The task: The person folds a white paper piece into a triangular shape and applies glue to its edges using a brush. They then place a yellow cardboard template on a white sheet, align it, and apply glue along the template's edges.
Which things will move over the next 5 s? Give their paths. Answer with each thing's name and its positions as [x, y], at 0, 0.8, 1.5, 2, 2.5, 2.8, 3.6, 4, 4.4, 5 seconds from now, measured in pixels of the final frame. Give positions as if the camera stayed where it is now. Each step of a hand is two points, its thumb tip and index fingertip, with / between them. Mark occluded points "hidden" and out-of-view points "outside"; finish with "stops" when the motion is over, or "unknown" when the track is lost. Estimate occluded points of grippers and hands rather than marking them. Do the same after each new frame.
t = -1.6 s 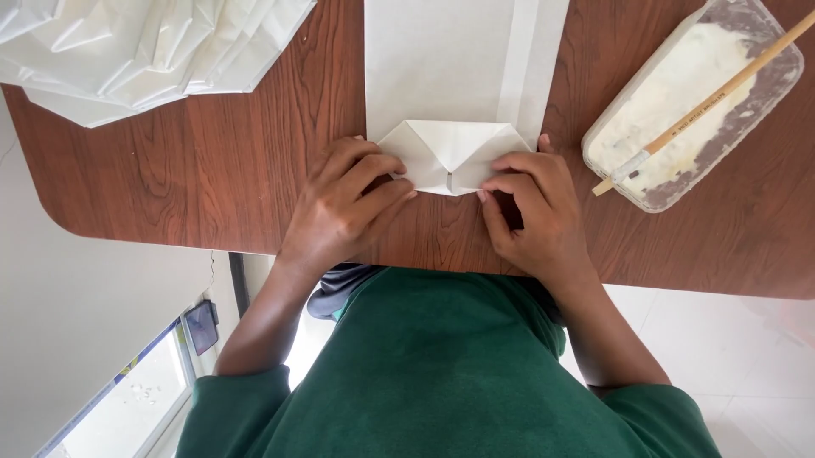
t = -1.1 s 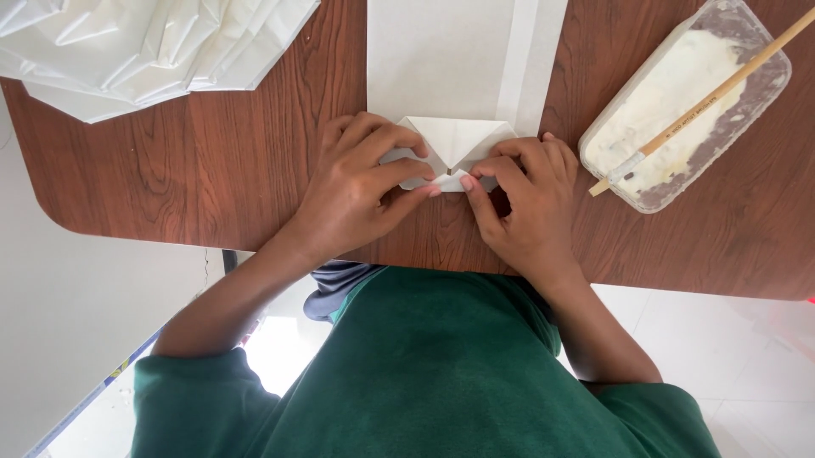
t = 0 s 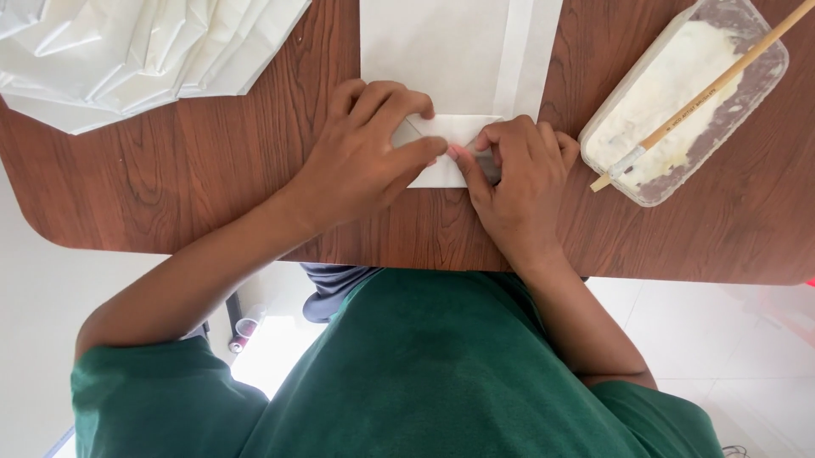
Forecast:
white paper bag: [451, 95] [446, 90] [446, 92] [447, 83] [450, 84] [448, 84] [451, 86] [453, 84] [452, 78] [489, 71]
wooden glue brush: [716, 87] [716, 87] [716, 87] [716, 87] [716, 87] [716, 87] [716, 87] [716, 87] [728, 52] outside
left hand: [435, 141]/[430, 149] [420, 181]/[441, 142] [418, 189]/[451, 142] [424, 186]/[441, 144] [425, 166]/[438, 113] [432, 188]/[438, 114] [437, 194]/[439, 119] [433, 150]/[437, 125] [455, 142]/[438, 128] [507, 122]/[499, 98]
right hand: [454, 143]/[479, 147] [458, 152]/[473, 148] [449, 133]/[476, 141] [460, 133]/[480, 135] [467, 153]/[481, 135] [438, 194]/[473, 135] [439, 213]/[471, 147] [620, 186]/[621, 183] outside/[806, 79] outside

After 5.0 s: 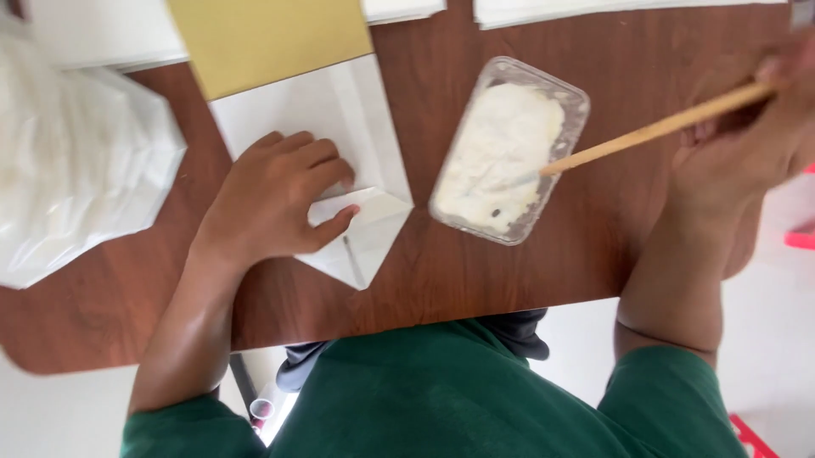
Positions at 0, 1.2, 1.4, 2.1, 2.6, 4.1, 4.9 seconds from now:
white paper bag: [323, 172] [327, 154] stops
wooden glue brush: [675, 122] [657, 232] [659, 219] [637, 223] [642, 199] [653, 208] [640, 219]
left hand: [353, 206]/[342, 189] [384, 185]/[377, 181] stops
right hand: outside/[755, 81] [641, 261]/[637, 229] [668, 260]/[647, 226] [639, 250]/[619, 226] [667, 245]/[628, 205] [718, 237]/[652, 219] [679, 274]/[634, 223]

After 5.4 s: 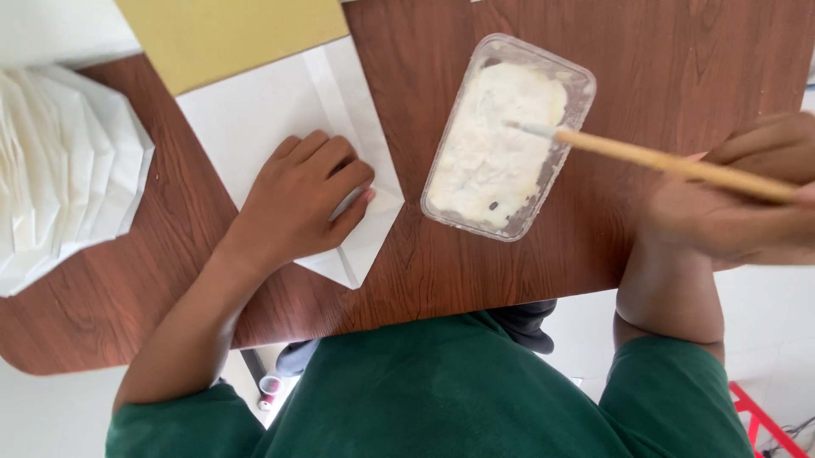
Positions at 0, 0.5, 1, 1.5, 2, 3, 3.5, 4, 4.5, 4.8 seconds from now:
white paper bag: [303, 159] [290, 193] [300, 182] [305, 177] [318, 175] stops
wooden glue brush: [675, 164] [666, 90] [492, 155] [431, 273] [413, 363] [444, 318] [438, 318] [431, 307] [432, 309] [467, 331]
left hand: [367, 182]/[357, 185] [340, 215]/[334, 213] [320, 215]/[308, 139] [322, 219]/[315, 134] [341, 220]/[321, 123] stops
right hand: outside/[748, 202] [752, 83]/[746, 134] [560, 168]/[566, 146] [459, 303]/[446, 267] [401, 394]/[403, 337] [415, 331]/[412, 299] [407, 330]/[408, 298] [396, 316]/[395, 288] [392, 317]/[396, 292] [448, 350]/[454, 308]

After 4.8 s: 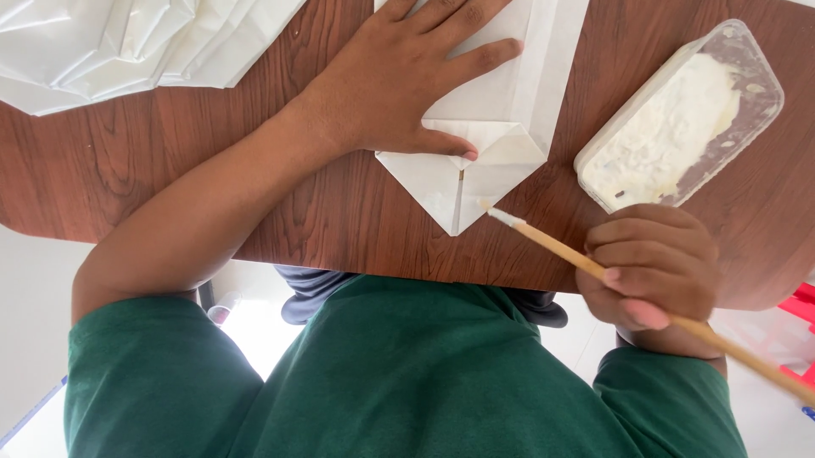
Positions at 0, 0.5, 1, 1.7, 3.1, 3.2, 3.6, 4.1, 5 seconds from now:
wooden glue brush: [649, 305] [643, 261] [628, 327] [623, 317] [633, 301] [622, 305] [646, 289] [646, 291] [617, 308]
right hand: [650, 319]/[606, 281] [609, 259]/[575, 250] [620, 355]/[589, 293] [588, 322]/[563, 275] [619, 315]/[575, 268] [590, 305]/[556, 262] [650, 305]/[590, 271] [634, 303]/[581, 276] [563, 303]/[531, 261]

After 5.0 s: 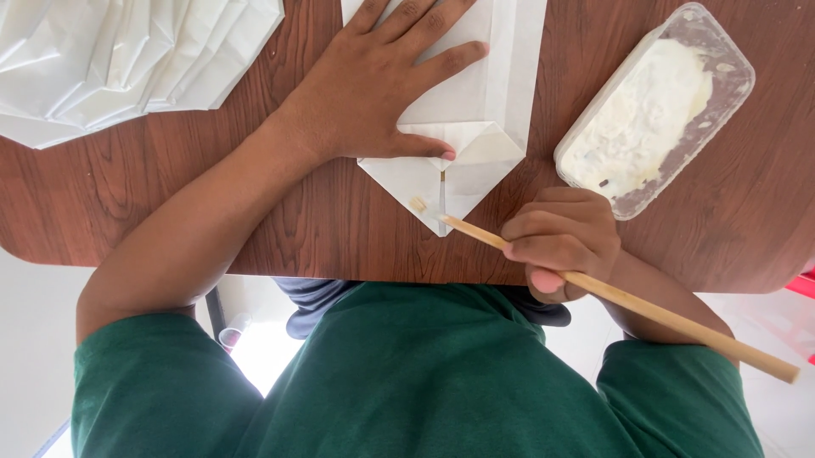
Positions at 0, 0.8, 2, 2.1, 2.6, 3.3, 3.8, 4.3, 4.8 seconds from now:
white paper bag: [443, 102] [442, 101] [442, 102] [442, 102] [442, 97] [460, 84] [462, 76] [454, 87] [445, 103]
wooden glue brush: [599, 289] [634, 286] [645, 256] [638, 275] [697, 188] [796, 72] [736, 79] [723, 82] [723, 82]
left hand: [456, 157]/[480, 43] [455, 156]/[480, 42] [453, 157]/[480, 44] [452, 156]/[479, 45] [461, 154]/[480, 46] [470, 146]/[496, 38] [469, 150]/[489, 39] [463, 163]/[485, 42] [450, 169]/[477, 44]
right hand: [544, 287]/[514, 251] [609, 295]/[567, 264] [630, 268]/[587, 246] [611, 275]/[579, 248] [693, 183]/[664, 175] outside [775, 52]/outside [775, 178]/[760, 184] [442, 243]/[464, 242]

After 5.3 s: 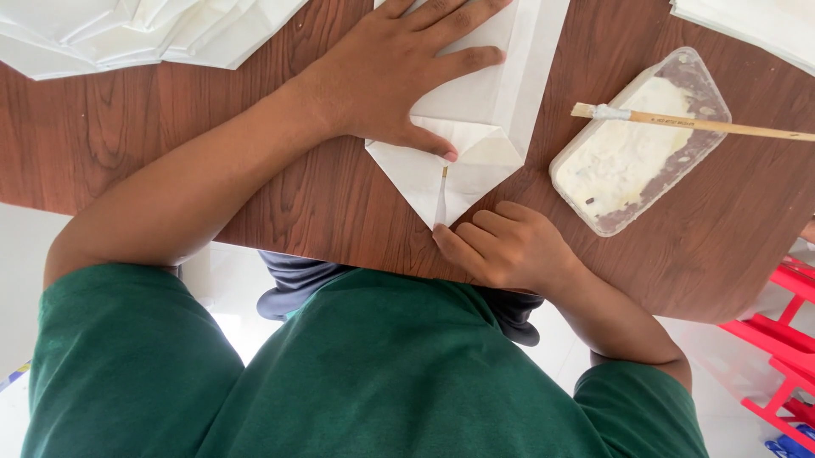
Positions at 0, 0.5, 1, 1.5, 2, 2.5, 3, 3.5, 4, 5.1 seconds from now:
left hand: [452, 160]/[497, 53] [452, 159]/[493, 55] [448, 162]/[451, 101] [455, 164]/[430, 115] [447, 172]/[438, 120] [459, 161]/[441, 119] [458, 154]/[439, 120] [449, 157]/[435, 123] [465, 149]/[434, 122] [466, 148]/[433, 123]
right hand: [442, 229]/[447, 231] [460, 209]/[470, 218] [465, 201]/[481, 216] [470, 176]/[477, 184] [464, 167]/[471, 172] [462, 161]/[471, 164] [459, 156]/[477, 163] [475, 174]/[478, 154] [469, 158]/[480, 151] [434, 175]/[474, 146]

